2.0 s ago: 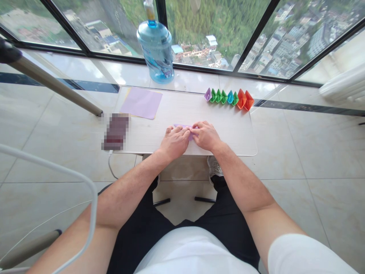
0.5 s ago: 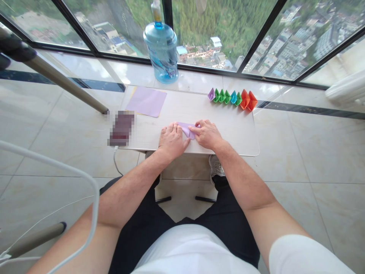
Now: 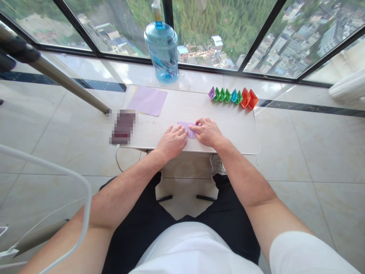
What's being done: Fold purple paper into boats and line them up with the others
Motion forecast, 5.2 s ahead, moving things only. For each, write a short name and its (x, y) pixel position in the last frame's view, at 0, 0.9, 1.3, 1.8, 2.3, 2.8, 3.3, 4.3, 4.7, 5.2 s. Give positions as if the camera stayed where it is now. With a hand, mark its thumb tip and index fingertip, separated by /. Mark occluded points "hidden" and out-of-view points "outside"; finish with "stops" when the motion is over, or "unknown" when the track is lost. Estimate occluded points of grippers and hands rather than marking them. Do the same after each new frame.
left hand: (186, 139)/(189, 132) (188, 130)/(191, 124) (188, 132)/(190, 127) (187, 132)/(190, 128) (187, 129)/(190, 129) (183, 129)/(187, 130) (186, 129)/(190, 131) (186, 133)/(193, 130) (187, 133)/(189, 131) (185, 133)/(185, 128)
right hand: (195, 133)/(189, 128) (199, 130)/(194, 124) (199, 131)/(196, 125) (198, 131)/(194, 127) (196, 129)/(194, 129) (206, 127)/(204, 129) (196, 129)/(194, 130) (198, 130)/(193, 129) (203, 131)/(198, 129) (202, 134)/(198, 128)

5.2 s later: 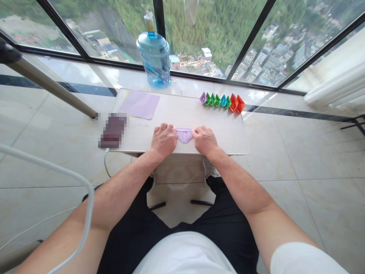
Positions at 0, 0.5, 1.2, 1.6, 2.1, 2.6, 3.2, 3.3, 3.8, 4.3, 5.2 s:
folded purple paper: (184, 135) (184, 136) (190, 136) (191, 134) (182, 121) (187, 126) (186, 129) (186, 129) (185, 128) (186, 128) (189, 133)
left hand: (178, 136)/(178, 132) (178, 137)/(176, 131) (188, 137)/(182, 122) (189, 140)/(188, 136) (184, 127)/(187, 127) (185, 121)/(184, 117) (182, 123)/(176, 122) (182, 123)/(177, 122) (179, 122)/(177, 119) (176, 122)/(174, 121) (188, 129)/(184, 125)
right hand: (195, 137)/(190, 132) (195, 138)/(190, 131) (198, 136)/(199, 134) (200, 131)/(199, 130) (200, 121)/(200, 116) (192, 122)/(194, 126) (192, 126)/(194, 126) (193, 125)/(193, 126) (195, 124)/(192, 120) (200, 126)/(194, 123) (192, 129)/(189, 130)

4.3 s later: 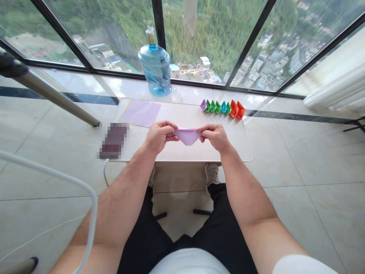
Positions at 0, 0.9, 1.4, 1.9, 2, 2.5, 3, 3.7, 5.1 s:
folded purple paper: (188, 136) (191, 140) (192, 142) (192, 141) (192, 143) (190, 142) (189, 137) (188, 137) (186, 146)
left hand: (178, 130)/(175, 129) (189, 136)/(185, 133) (190, 134)/(186, 133) (190, 134)/(186, 135) (191, 138)/(189, 137) (189, 137)/(189, 137) (187, 134)/(187, 135) (188, 133)/(187, 135) (192, 137)/(187, 139)
right hand: (201, 134)/(196, 131) (193, 137)/(190, 138) (192, 137)/(192, 140) (192, 136)/(193, 140) (191, 138)/(192, 141) (191, 138)/(190, 140) (192, 135)/(192, 136) (193, 136)/(188, 132) (196, 133)/(193, 132)

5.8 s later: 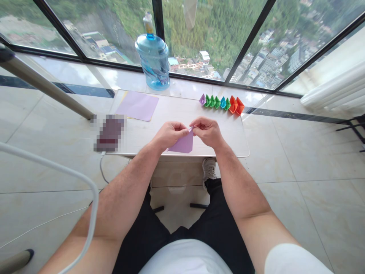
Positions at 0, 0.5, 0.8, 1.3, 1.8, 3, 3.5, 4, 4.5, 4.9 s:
folded purple paper: (184, 142) (182, 143) (184, 140) (186, 140) (186, 140) (184, 141) (186, 138) (198, 130) (199, 137) (191, 136)
left hand: (192, 132)/(187, 134) (191, 131)/(186, 135) (191, 127)/(186, 132) (193, 126)/(188, 131) (192, 127)/(188, 131) (192, 125)/(187, 131) (191, 128)/(186, 133) (187, 133)/(184, 137) (186, 124)/(189, 127) (193, 133)/(200, 128)
right hand: (194, 130)/(191, 128) (194, 130)/(192, 129) (188, 128)/(189, 126) (189, 124)/(191, 128) (188, 124)/(191, 129) (188, 123)/(190, 128) (190, 120)/(192, 126) (207, 111)/(209, 118) (206, 114)/(208, 120) (200, 117)/(199, 121)

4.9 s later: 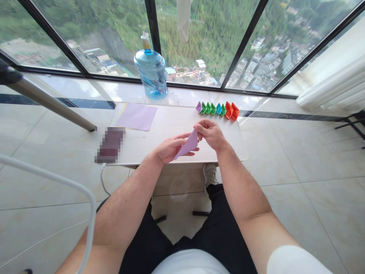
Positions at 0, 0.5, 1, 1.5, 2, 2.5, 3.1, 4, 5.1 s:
folded purple paper: (188, 144) (186, 135) (184, 135) (186, 136) (183, 137) (185, 139) (180, 134) (183, 131) (183, 131)
left hand: (190, 140)/(197, 135) (190, 135)/(184, 127) (188, 138)/(184, 127) (186, 141)/(187, 131) (183, 134)/(182, 127) (182, 137)/(186, 127) (177, 134)/(179, 123) (187, 136)/(181, 133) (186, 133)/(181, 132)
right hand: (196, 125)/(195, 129) (182, 130)/(188, 131) (183, 131)/(187, 132) (186, 135)/(186, 136) (185, 133)/(184, 129) (188, 133)/(184, 126) (191, 135)/(181, 126) (192, 132)/(183, 125) (185, 132)/(183, 133)

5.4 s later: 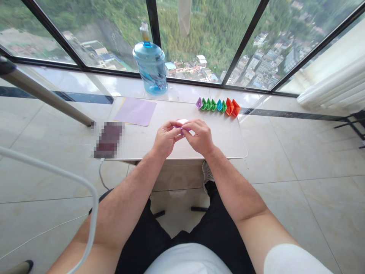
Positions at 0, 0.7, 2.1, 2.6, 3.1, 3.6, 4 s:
folded purple paper: (182, 126) (186, 133) (186, 135) (183, 135) stops
right hand: (183, 130)/(181, 130) (187, 123)/(187, 126) (186, 125)/(184, 125) (185, 126)/(185, 126) stops

